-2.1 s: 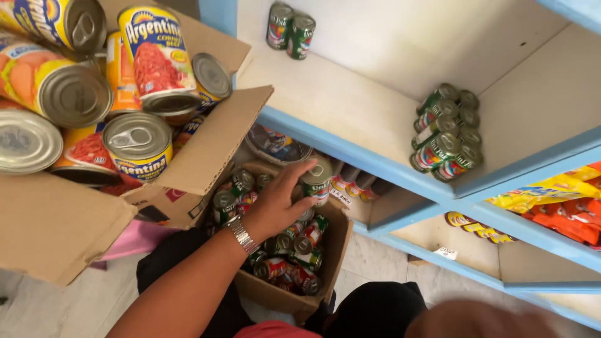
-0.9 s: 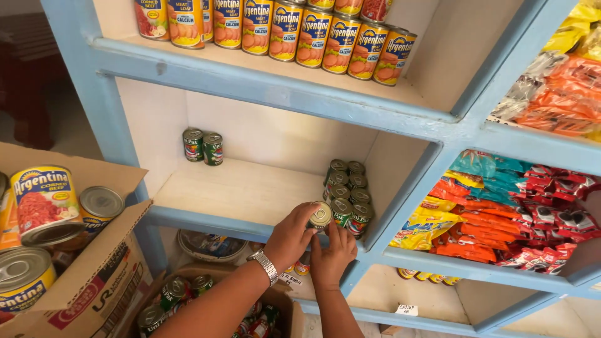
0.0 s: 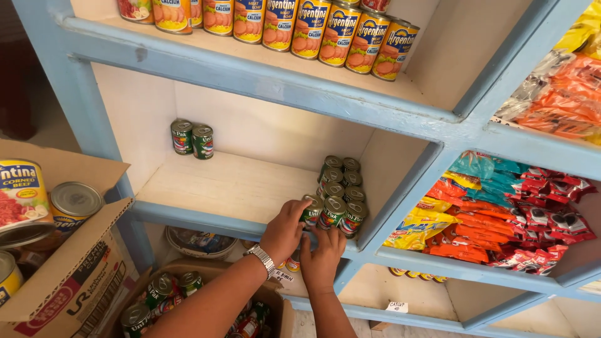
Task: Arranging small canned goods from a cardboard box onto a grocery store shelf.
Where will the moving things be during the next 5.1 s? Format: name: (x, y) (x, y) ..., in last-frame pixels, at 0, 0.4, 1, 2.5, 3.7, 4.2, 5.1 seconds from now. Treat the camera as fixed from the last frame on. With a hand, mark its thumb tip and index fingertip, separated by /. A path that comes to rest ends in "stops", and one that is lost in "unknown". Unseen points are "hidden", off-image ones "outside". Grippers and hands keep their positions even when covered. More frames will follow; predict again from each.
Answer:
small green Uni-Pak can: (311, 210) (310, 209) (312, 191) stops
small green Uni-Pak can: hidden hidden hidden hidden (241, 298) (248, 275) (244, 261)
left hand: (300, 226)/(308, 199) (297, 232)/(305, 215) (302, 244)/(307, 218) (212, 325)/(233, 306) (232, 311)/(249, 270) (218, 275)/(218, 244) (227, 296)/(227, 255)
right hand: (306, 237)/(315, 225) (307, 239)/(313, 227) (312, 238)/(317, 223) (253, 268)/(250, 259) (247, 323)/(242, 289) (243, 295)/(248, 263) (234, 281)/(249, 251)

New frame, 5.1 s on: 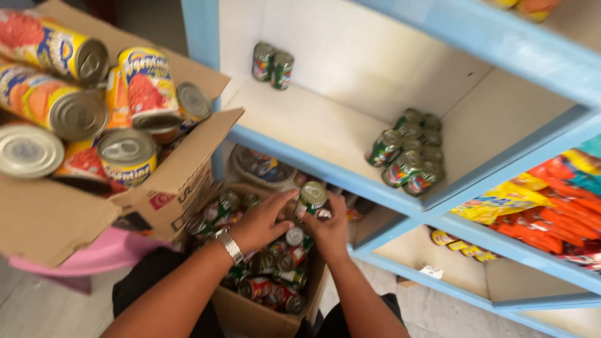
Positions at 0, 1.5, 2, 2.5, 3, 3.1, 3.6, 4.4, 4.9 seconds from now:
small green Uni-Pak can: (311, 200) (387, 168) (390, 165) (389, 164) stops
left hand: (292, 227)/(296, 191) (373, 184)/(387, 155) (377, 180)/(386, 156) (372, 179)/(382, 156) (374, 176)/(380, 154) (373, 175)/(380, 154) (370, 175)/(379, 152) (253, 217)/(264, 212) (222, 248)/(222, 242)
right hand: (299, 215)/(317, 192) (371, 199)/(382, 181) (378, 192)/(383, 177) (377, 189)/(377, 179) (374, 187)/(373, 176) (373, 188)/(374, 177) (370, 198)/(378, 185) (351, 200)/(354, 190) (325, 208)/(326, 199)

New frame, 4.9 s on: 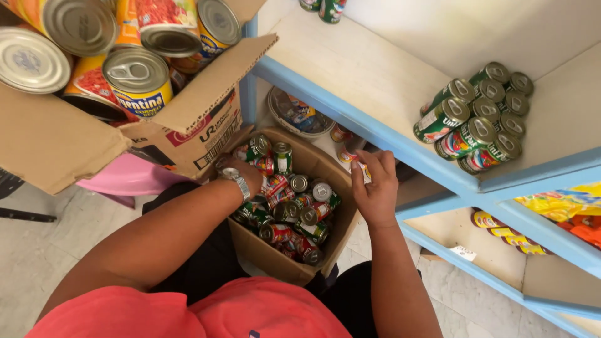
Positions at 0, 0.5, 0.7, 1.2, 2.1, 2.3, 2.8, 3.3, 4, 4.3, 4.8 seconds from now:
small green Uni-Pak can: (449, 96) (449, 96) (449, 96) (449, 96) (449, 96) (449, 96) (449, 96) (449, 96) (449, 96) (456, 85) (458, 74)
small green Uni-Pak can: (440, 120) (440, 120) (440, 120) (440, 120) (440, 120) (440, 120) (440, 120) (440, 120) (440, 120) (450, 103) (452, 91)
small green Uni-Pak can: hidden hidden hidden (302, 177) (404, 163) (412, 162) (425, 150) (427, 141) (433, 126) (433, 123) (433, 117)
left hand: (243, 186)/(244, 180) (238, 191)/(241, 181) (243, 182)/(246, 179) (295, 171)/(291, 167) (390, 178)/(415, 144) (400, 178)/(425, 145) (415, 168)/(437, 138) (417, 156)/(436, 126) (422, 139)/(440, 111) (419, 137)/(438, 111) (421, 128)/(439, 102)
right hand: (355, 162)/(358, 152) (351, 171)/(354, 157) (337, 179)/(341, 166) (286, 199)/(298, 175) (384, 182)/(409, 145) (395, 181)/(423, 145) (406, 168)/(441, 147) (409, 158)/(436, 140) (407, 157)/(435, 136) (408, 159)/(430, 134) (408, 166)/(427, 145)

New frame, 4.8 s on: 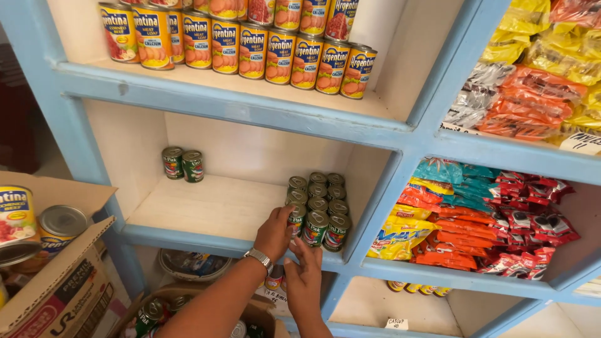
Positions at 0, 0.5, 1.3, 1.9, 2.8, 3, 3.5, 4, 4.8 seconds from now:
small green Uni-Pak can: (294, 218) (298, 210) (294, 204) stops
small green Uni-Pak can: (178, 310) (178, 310) (178, 310) (178, 310) (178, 310) (180, 308) (187, 304) (194, 300) (269, 246)
left hand: (291, 228)/(292, 206) (293, 220)/(295, 200) (284, 171)/(279, 168) (293, 177)/(290, 169) (167, 307)/(173, 296) (168, 312)/(176, 297) (170, 310)/(179, 298) (190, 296)/(194, 272) (264, 263)/(266, 235)
right hand: (288, 262)/(294, 240) (292, 270)/(295, 250) (290, 273)/(288, 260) (288, 272)/(287, 262) (203, 321)/(203, 306) (196, 323)/(198, 303) (191, 311)/(199, 297) (195, 321)/(204, 285) (267, 263)/(281, 234)

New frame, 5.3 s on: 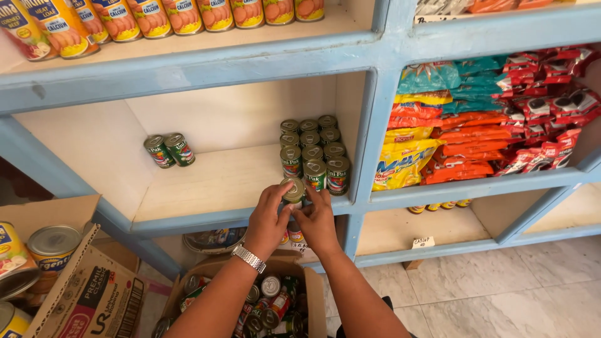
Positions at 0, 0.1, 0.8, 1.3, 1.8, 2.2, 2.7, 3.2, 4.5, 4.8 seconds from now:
small green Uni-Pak can: (293, 193) (292, 192) (290, 182) (292, 179) (280, 178) stops
left hand: (291, 207)/(290, 182) (291, 205)/(289, 178) (289, 197)/(286, 173) (289, 198)/(289, 170) (219, 258)/(225, 243) (215, 287)/(222, 273) (207, 276)/(215, 256) (205, 273)/(210, 257) (226, 286)/(215, 244) (224, 288)/(215, 242)
right hand: (295, 211)/(303, 184) (296, 210)/(306, 185) (298, 205)/(304, 182) (297, 204)/(302, 182) (302, 199)/(304, 190) (273, 217)/(270, 210) (247, 254)/(242, 246) (216, 297)/(216, 287) (236, 264)/(229, 236) (234, 260)/(226, 236)

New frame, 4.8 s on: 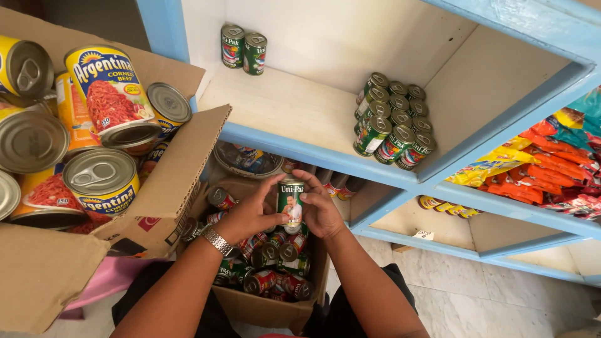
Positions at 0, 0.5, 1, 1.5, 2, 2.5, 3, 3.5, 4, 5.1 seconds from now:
small green Uni-Pak can: (290, 204) (283, 206) (282, 199) (286, 193) (365, 150) (412, 97) (408, 82) (406, 71) (412, 73) (406, 68)
left hand: (286, 220)/(285, 174) (283, 216)/(283, 178) (276, 206)/(275, 173) (280, 203)/(280, 173) (353, 165)/(363, 137) (394, 113)/(410, 89) (396, 93)/(411, 73) (399, 77)/(411, 63) (399, 82)/(413, 55) (251, 184)/(256, 178)
right hand: (303, 198)/(294, 172) (293, 200)/(289, 177) (294, 200)/(289, 181) (288, 209)/(292, 178) (346, 172)/(358, 147) (415, 112)/(407, 103) (408, 94)/(398, 86) (416, 95)/(404, 87) (423, 91)/(406, 83) (286, 192)/(287, 179)

